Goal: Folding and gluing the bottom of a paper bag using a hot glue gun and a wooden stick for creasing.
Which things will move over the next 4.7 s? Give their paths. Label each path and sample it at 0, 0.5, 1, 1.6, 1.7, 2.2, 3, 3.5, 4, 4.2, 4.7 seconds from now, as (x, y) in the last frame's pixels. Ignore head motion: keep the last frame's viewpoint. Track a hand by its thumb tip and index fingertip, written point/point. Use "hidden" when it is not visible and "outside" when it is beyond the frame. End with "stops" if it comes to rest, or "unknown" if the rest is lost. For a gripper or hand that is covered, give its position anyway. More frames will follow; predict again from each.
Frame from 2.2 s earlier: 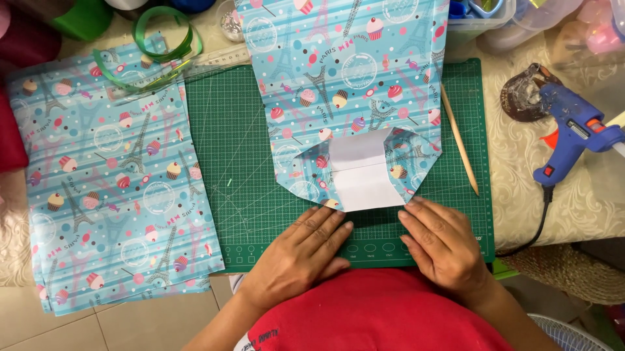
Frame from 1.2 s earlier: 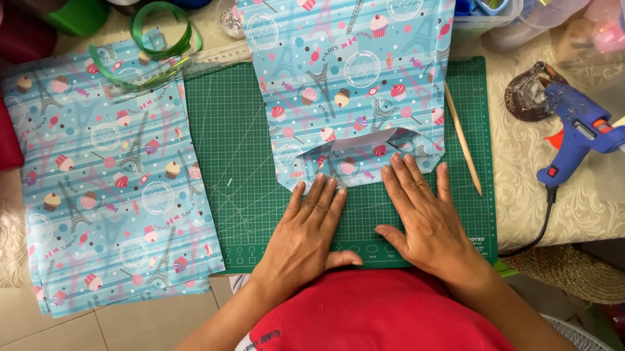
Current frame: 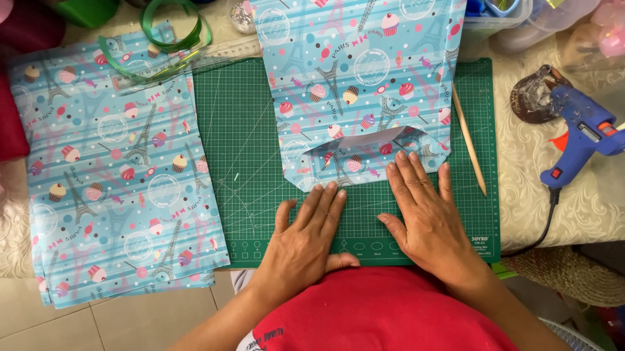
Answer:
blue patterned paper bag: (359, 85) (360, 83) (359, 83) (354, 92) (351, 90) stops
pointed wooden stick: (469, 139) (469, 139) (469, 139) (469, 139) (469, 139) (491, 148) (415, 182) (414, 182) (444, 164) (454, 209) (484, 223)
left hand: (363, 261)/(342, 193) (373, 252)/(343, 183) (375, 257)/(343, 184) (368, 248)/(332, 192) (376, 244)/(342, 190) (398, 247)/(382, 182) (400, 246)/(385, 182) (399, 250)/(385, 181) (398, 246)/(389, 185) (398, 245)/(390, 186) (399, 251)/(400, 183)
right hand: (379, 214)/(388, 165) (378, 210)/(383, 165) (397, 217)/(399, 176) (413, 207)/(413, 183) (458, 156)/(472, 133) (488, 140)/(489, 141) (403, 172)/(393, 171) (397, 165)/(390, 168) (431, 158)/(433, 154) (438, 198)/(427, 178) (466, 209)/(446, 188)

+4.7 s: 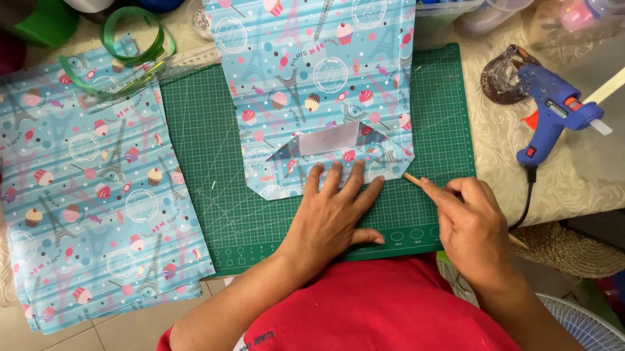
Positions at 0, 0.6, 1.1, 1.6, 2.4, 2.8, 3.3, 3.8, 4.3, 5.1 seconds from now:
pointed wooden stick: (463, 210) (419, 185) (447, 212) (447, 215) (334, 197) (328, 203) (333, 205) (326, 217) (323, 219) (332, 214)
left hand: (384, 245)/(378, 177) (384, 244)/(381, 174) (386, 247)/(380, 174) (385, 243)/(370, 165) (325, 261)/(301, 205) (321, 257)/(293, 215) (321, 258)/(292, 217) (310, 255)/(288, 228) (289, 254)/(280, 242) (291, 249)/(277, 237)
right hand: (446, 197)/(424, 178) (392, 172)/(380, 162) (427, 200)/(413, 185) (428, 203)/(412, 191) (320, 189)/(304, 181) (317, 190)/(300, 180) (323, 191)/(304, 179) (320, 214)/(294, 198) (311, 214)/(289, 197) (314, 206)/(302, 193)

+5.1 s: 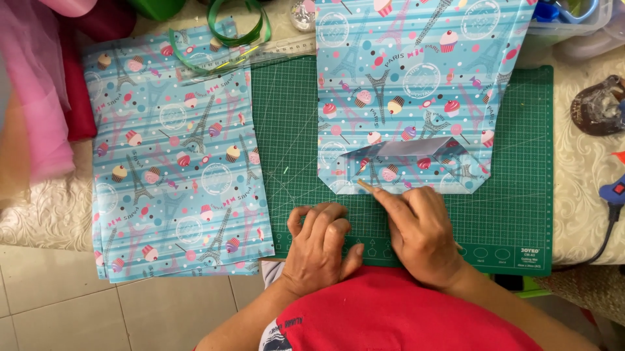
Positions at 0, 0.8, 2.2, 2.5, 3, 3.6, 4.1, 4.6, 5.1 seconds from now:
pointed wooden stick: (410, 214) (414, 209) (485, 209) (488, 210) (540, 184) stops
left hand: (360, 242)/(345, 228) (373, 232)/(354, 197) (437, 255)/(431, 180) (442, 255)/(438, 174) (440, 265)/(454, 184) (444, 266)/(439, 187) (363, 146)/(370, 107) (379, 169)/(395, 147) (385, 229)/(380, 161)
right hand: (386, 204)/(376, 189) (391, 194)/(380, 177) (471, 193)/(456, 177) (478, 197)/(458, 180) (517, 181)/(501, 165) (455, 190)/(437, 164) (455, 151)/(459, 115) (442, 157)/(429, 151) (414, 213)/(418, 173)

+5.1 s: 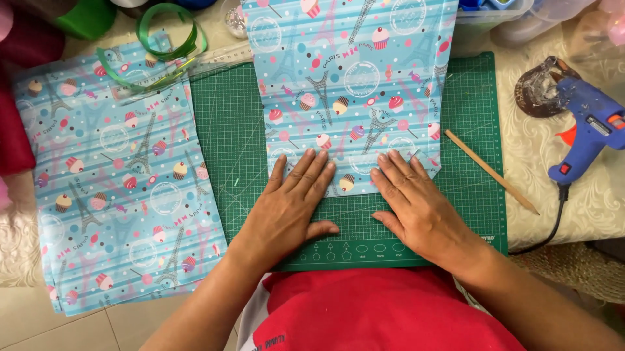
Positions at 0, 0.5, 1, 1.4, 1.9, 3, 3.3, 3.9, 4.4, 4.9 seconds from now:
pointed wooden stick: (492, 172) (492, 172) (492, 172) (492, 172) (492, 172) (514, 157) (522, 157) (460, 152) (455, 148) (461, 131)
left hand: (343, 232)/(332, 164) (389, 259)/(369, 174) (392, 269)/(378, 183) (379, 250)/(332, 166) (345, 241)/(314, 168) (368, 168)/(405, 156) (377, 181)/(406, 158) (386, 177)/(405, 152) stops
right hand: (370, 213)/(370, 172) (363, 221)/(372, 175) (386, 194)/(390, 158) (383, 200)/(379, 172) (389, 198)/(382, 172) (520, 166)/(524, 151) (497, 156)/(481, 155) (442, 153)/(429, 164) (438, 149)/(426, 161) (443, 133)/(434, 141)

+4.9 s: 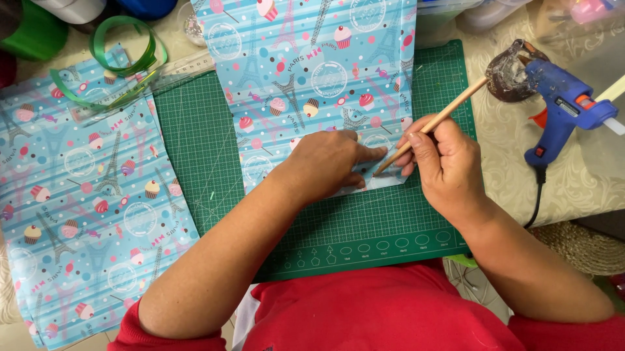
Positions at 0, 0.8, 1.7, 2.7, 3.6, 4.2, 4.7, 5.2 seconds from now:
blue patterned paper bag: (319, 94) (319, 94) (325, 87) (331, 89) stops
pointed wooden stick: (432, 126) (456, 95) (287, 126) (277, 153) (318, 172) (316, 178) (302, 171) (257, 153)
left hand: (363, 180)/(382, 150) (363, 180)/(382, 150) (363, 188)/(358, 153) (369, 189)/(366, 156) (368, 197)/(358, 169) (371, 194)/(359, 160) (366, 198)/(363, 176) (363, 196)/(375, 168)
right hand: (414, 129)/(407, 138) (436, 98)/(427, 111) (278, 142)/(274, 137) (270, 162)/(266, 158) (309, 181)/(302, 176) (309, 187)/(302, 183) (296, 181)/(298, 181) (257, 164)/(257, 164)

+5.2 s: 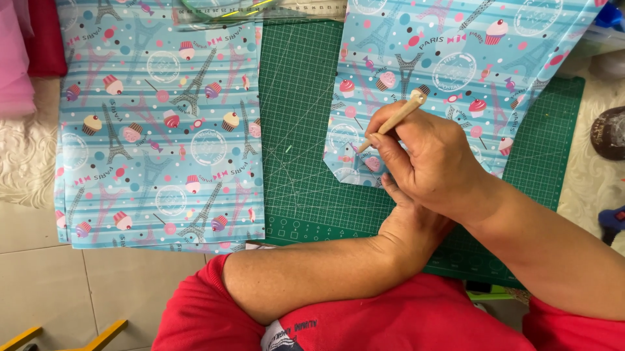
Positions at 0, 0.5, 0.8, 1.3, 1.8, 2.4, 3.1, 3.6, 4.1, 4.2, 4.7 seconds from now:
blue patterned paper bag: (437, 85) (439, 83) (440, 87) (441, 88) (440, 87) (441, 88) (452, 84) (442, 88) stops
pointed wooden stick: (392, 123) (410, 107) (617, 130) (564, 189) (559, 179) outside (595, 167) stops
blue hot glue gun: (613, 218) (613, 218) (613, 218) (613, 218) (613, 218) (613, 218) (613, 218) (613, 218) (613, 218) (613, 218) outside
left hand: (424, 201)/(449, 178) (429, 202)/(440, 179) (445, 175)/(442, 160) (421, 185)/(433, 178) (431, 188)/(438, 182) (417, 191)/(442, 177) (399, 155)/(386, 164) (392, 129)/(413, 100) (425, 213)/(441, 188) (428, 215)/(441, 188) (427, 209)/(431, 183)
right hand: (377, 134)/(374, 134) (387, 118)/(385, 113) (576, 128)/(575, 127) (538, 187)/(528, 184) (533, 178)/(524, 176) (615, 142)/(609, 143) (527, 186)/(506, 179) (461, 184)/(475, 148) (606, 219)/(616, 220) outside outside

